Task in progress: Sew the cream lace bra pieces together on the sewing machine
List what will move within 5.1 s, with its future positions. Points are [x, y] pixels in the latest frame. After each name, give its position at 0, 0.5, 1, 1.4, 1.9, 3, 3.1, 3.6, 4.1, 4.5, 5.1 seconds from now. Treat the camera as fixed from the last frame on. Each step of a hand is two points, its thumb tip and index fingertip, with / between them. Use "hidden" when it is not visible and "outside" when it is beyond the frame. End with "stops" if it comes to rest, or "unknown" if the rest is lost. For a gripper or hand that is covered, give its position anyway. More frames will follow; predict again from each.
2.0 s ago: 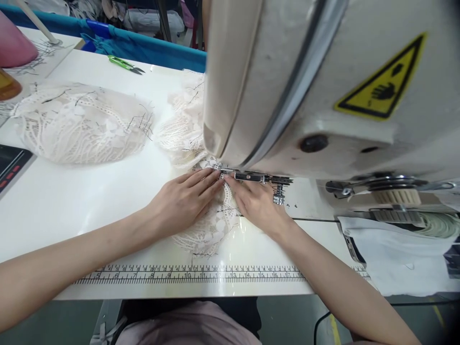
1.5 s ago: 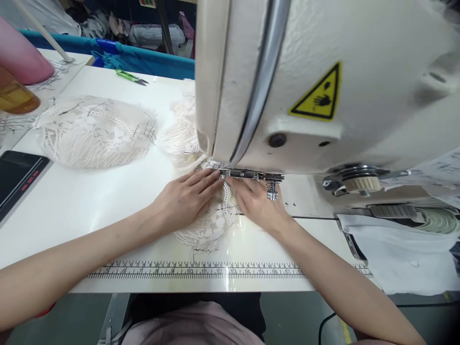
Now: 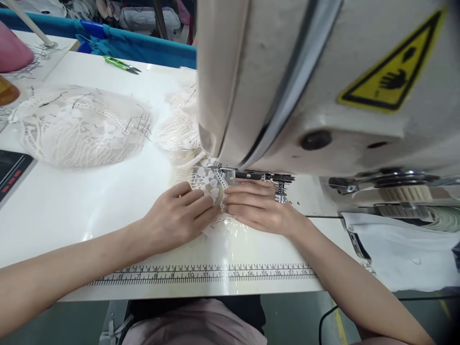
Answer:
cream lace bra piece: [207, 194] [207, 189] [207, 183] [202, 180] [199, 179] [200, 173] [200, 172] [199, 172] [196, 169] [197, 168] [198, 164]
left hand: [210, 207]/[212, 212] [210, 213]/[223, 202] [212, 206]/[226, 196] [208, 206]/[219, 200] [197, 196]/[212, 191] [209, 199]/[222, 183] [210, 198]/[222, 182] [213, 197]/[225, 187] [205, 195]/[218, 186] [208, 195]/[217, 183] [216, 198]/[218, 182]
right hand: [234, 210]/[228, 210] [233, 205]/[226, 206] [237, 197]/[230, 196] [231, 203]/[223, 203] [224, 198]/[215, 198] [234, 189]/[223, 186] [234, 188]/[224, 185] [235, 184]/[226, 183] [229, 192]/[219, 195] [228, 193]/[220, 196] [232, 191]/[224, 191]

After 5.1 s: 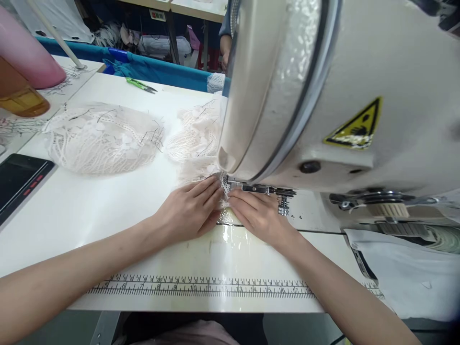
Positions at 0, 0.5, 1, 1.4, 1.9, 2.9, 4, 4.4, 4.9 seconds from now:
right hand: [235, 204]/[228, 204] [240, 203]/[227, 196] [239, 204]/[226, 202] [231, 203]/[222, 203] [232, 204]/[222, 207] [235, 200]/[227, 198] [229, 210]/[226, 195] [227, 210]/[225, 191] [231, 206]/[226, 192]

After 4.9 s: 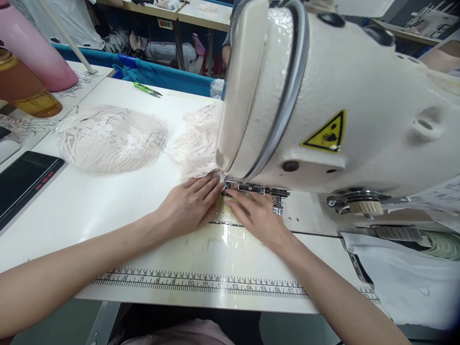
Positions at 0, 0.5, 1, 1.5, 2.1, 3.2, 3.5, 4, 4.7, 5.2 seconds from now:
cream lace bra piece: [201, 170] [204, 158] [201, 151] stops
cream lace bra piece: [112, 139] [112, 139] [107, 133] [200, 245] [209, 222] [210, 206] [212, 200] [212, 201] [212, 194] [209, 192]
left hand: [219, 203]/[222, 187] [219, 172]/[216, 167] [141, 155]/[143, 142] [213, 257]/[222, 246] [219, 212]/[231, 197] [218, 202]/[230, 189] [195, 261]/[207, 229] [210, 216]/[210, 206] [212, 204]/[229, 195] [203, 204]/[227, 194]
right hand: [231, 205]/[227, 191] [238, 201]/[233, 193] [242, 203]/[233, 194] [240, 200]/[231, 192] [242, 206]/[227, 205] [241, 204]/[229, 200] [243, 203]/[229, 200] [236, 208]/[225, 208] [232, 207]/[223, 209] [234, 205]/[221, 208]

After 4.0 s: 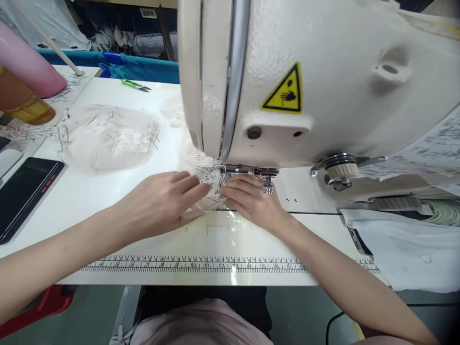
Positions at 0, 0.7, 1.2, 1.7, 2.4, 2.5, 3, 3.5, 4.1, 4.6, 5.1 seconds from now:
cream lace bra piece: [203, 187] [204, 181] [202, 179] [204, 178] [201, 179] [202, 179] [199, 179] [198, 175] stops
left hand: [204, 202]/[203, 193] [207, 192]/[223, 182] [199, 193]/[222, 181] [213, 199]/[225, 181] [206, 195]/[221, 184] [205, 194]/[220, 184] [204, 192]/[216, 181] [211, 195]/[215, 177] [213, 193]/[216, 177] [213, 192]/[218, 177] [203, 185]/[215, 182]
right hand: [230, 194]/[220, 194] [227, 193]/[219, 196] [229, 191]/[217, 195] [233, 191]/[225, 194] [233, 189]/[220, 192] [233, 189]/[220, 192] [226, 189]/[219, 193] [229, 189]/[221, 190] [230, 187]/[224, 186] [232, 185]/[226, 182] [235, 185]/[222, 182]

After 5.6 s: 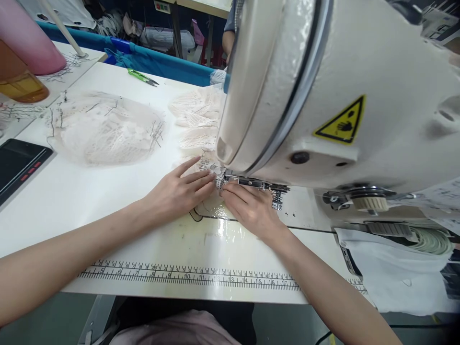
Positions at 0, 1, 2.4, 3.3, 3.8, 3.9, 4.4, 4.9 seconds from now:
cream lace bra piece: [207, 181] [207, 191] [207, 186] [204, 179] [202, 173] [202, 173] [201, 168] [200, 164]
left hand: [204, 188]/[214, 186] [205, 207]/[223, 189] [212, 207]/[223, 186] [213, 204]/[222, 199] [214, 195]/[214, 193] [213, 195]/[215, 192] [212, 193]/[215, 187] [213, 194]/[224, 185]
right hand: [232, 196]/[222, 195] [216, 214]/[213, 216] [229, 207]/[224, 209] [233, 202]/[223, 204] [233, 200]/[222, 202] [233, 199]/[221, 201] [234, 197]/[224, 195] [231, 191]/[228, 190]

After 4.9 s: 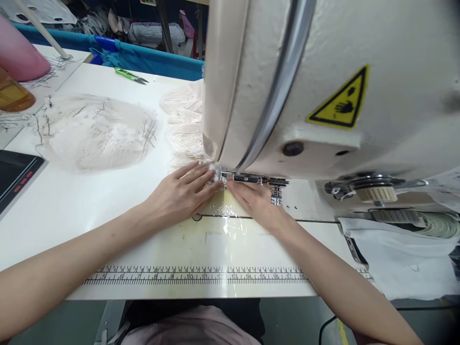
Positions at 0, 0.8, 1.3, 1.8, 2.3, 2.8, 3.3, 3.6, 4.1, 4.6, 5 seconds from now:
cream lace bra piece: [195, 163] [193, 163] [195, 160] [194, 157] [190, 157] [189, 152] stops
cream lace bra piece: [96, 132] [96, 132] [96, 132] [96, 132] [96, 132] [91, 126] [107, 184] [122, 235] [212, 243] [206, 221] [204, 216]
left hand: [211, 192]/[222, 183] [212, 190]/[217, 181] [212, 189]/[220, 179] [213, 190]/[219, 176] [210, 188]/[213, 177] [114, 140]/[122, 149] unknown
right hand: [229, 187]/[226, 187] [233, 184]/[225, 184] [228, 195]/[221, 182] [226, 194]/[222, 179] [235, 191]/[234, 179] [240, 190]/[235, 181] [239, 190]/[231, 182] [237, 188]/[232, 180] [245, 190]/[231, 190] [233, 188]/[224, 180] [236, 188]/[226, 182]

